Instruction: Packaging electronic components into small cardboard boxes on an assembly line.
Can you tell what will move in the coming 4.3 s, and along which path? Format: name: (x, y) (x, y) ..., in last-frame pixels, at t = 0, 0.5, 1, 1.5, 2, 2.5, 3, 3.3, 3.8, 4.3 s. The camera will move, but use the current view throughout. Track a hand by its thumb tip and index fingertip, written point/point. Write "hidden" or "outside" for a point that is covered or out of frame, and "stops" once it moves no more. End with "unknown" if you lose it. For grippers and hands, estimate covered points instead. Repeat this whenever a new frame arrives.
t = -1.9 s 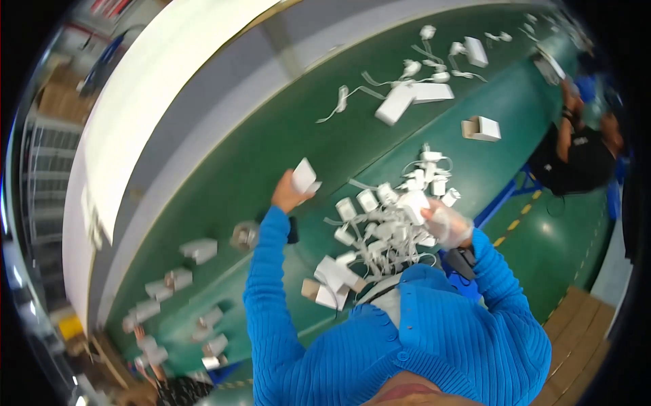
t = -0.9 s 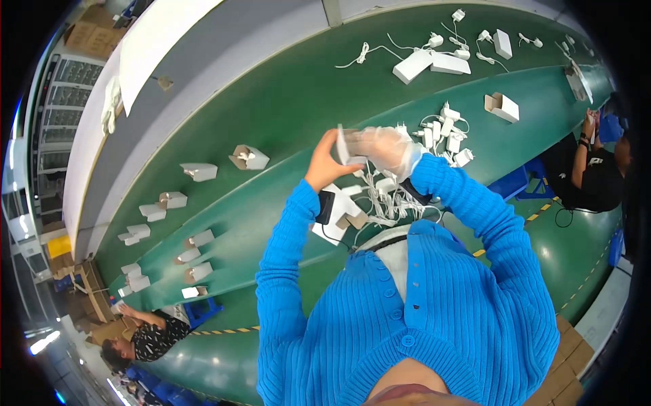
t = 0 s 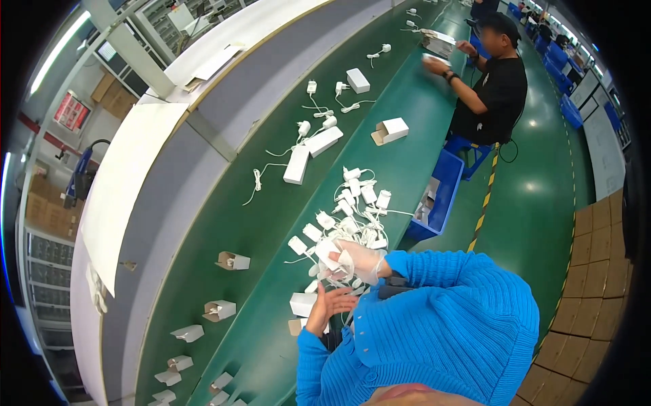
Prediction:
small white cardboard box: (303, 303) (303, 303) (303, 303) (309, 304) (314, 302) (328, 311) (332, 308) (309, 290) (221, 280) (221, 280)
white power adapter with cable: (329, 253) (324, 271) (329, 280) (360, 280) (350, 282) (346, 300) (341, 300) hidden hidden hidden
white power adapter with cable: (303, 128) (303, 128) (303, 128) (303, 128) (303, 128) (303, 128) (303, 128) (303, 128) (286, 165) (317, 206)
left hand: (320, 283)/(351, 292) (326, 276)/(312, 255) (307, 280)/(305, 272) (304, 314)/(302, 290) (310, 309)/(301, 288) (341, 319)/(327, 295) (351, 316)/(329, 298) (322, 296)/(300, 277) (243, 275)/(218, 273) (258, 228)/(278, 217)
right hand: (329, 251)/(323, 254) (332, 279)/(318, 274) (334, 287)/(324, 277) (356, 272)/(350, 280) (349, 272)/(339, 283) (353, 297)/(335, 293) (354, 294)/(340, 293) (335, 273)/(316, 273) (281, 155)/(277, 151) (316, 197)/(300, 189)

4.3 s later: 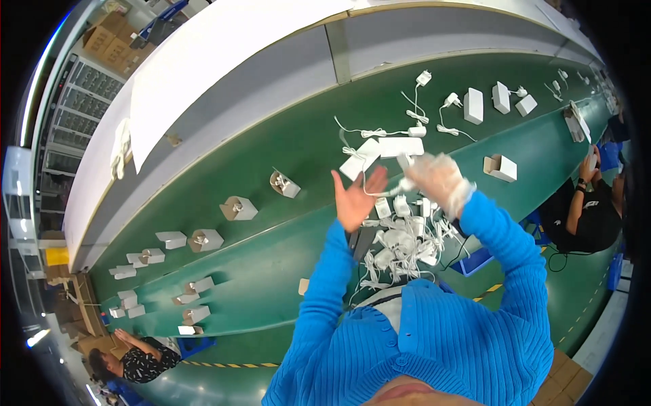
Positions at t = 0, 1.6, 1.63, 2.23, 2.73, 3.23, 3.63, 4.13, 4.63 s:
white power adapter with cable: (409, 183) (401, 184) (398, 184) (395, 259) (368, 234) (377, 222) (359, 246) (351, 250) (337, 258)
left hand: (348, 167)/(373, 170) (366, 239)/(368, 236) (362, 241)/(364, 238) (308, 223)/(314, 231) (346, 236)/(350, 245) (335, 230)/(342, 228) (331, 236)/(347, 220) (331, 241)/(342, 219) (336, 249)/(339, 229)
right hand: (417, 177)/(409, 162) (412, 171)/(395, 177) (411, 172)/(394, 178) (398, 275)/(392, 255) (362, 248)/(363, 217) (384, 227)/(358, 216) (361, 258)/(350, 236) (346, 265)/(349, 230) (366, 246)/(342, 234)

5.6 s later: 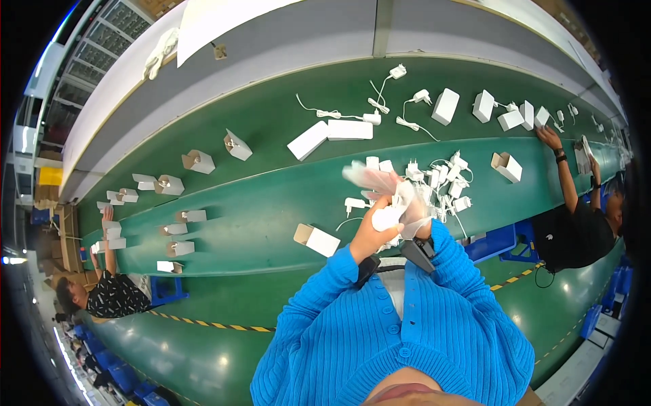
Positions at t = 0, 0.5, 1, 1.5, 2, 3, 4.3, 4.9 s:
white power adapter with cable: (387, 217) (381, 215) (348, 193) (364, 168) (350, 168) (316, 164) hidden hidden
small white cardboard box: (307, 140) (307, 140) (307, 140) (293, 145) (312, 157) (311, 155) (235, 148) (235, 148)
white power adapter with cable: (372, 119) (372, 119) (372, 119) (372, 119) (372, 119) (372, 119) (373, 198) (385, 153)
small white cardboard box: (350, 130) (350, 130) (350, 130) (350, 130) (350, 130) (350, 130) (350, 130) (294, 149)
left hand: (401, 230)/(400, 203) (392, 220)/(388, 197) (350, 182)/(352, 174) (302, 172)/(283, 145) (322, 189)/(319, 154) (325, 175)/(307, 149) (344, 160)/(366, 157) (319, 163)/(307, 135)
right hand: (398, 174)/(372, 161) (400, 166)/(395, 163) (350, 206)/(347, 186) (370, 177)/(367, 151) (367, 173)/(351, 153) (353, 163)/(337, 148) (378, 207)/(374, 182) (383, 176)/(372, 173)

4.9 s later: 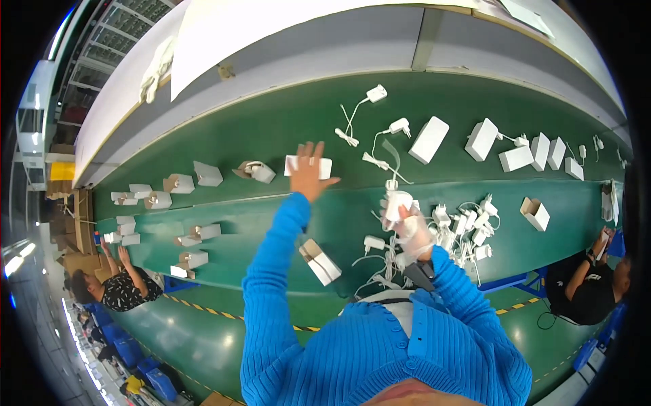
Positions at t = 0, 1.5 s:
small white cardboard box: (308, 167) (352, 190)
left hand: (333, 181)/(322, 152) (360, 208)/(346, 174)
right hand: (396, 205)/(385, 199) (367, 192)/(355, 184)

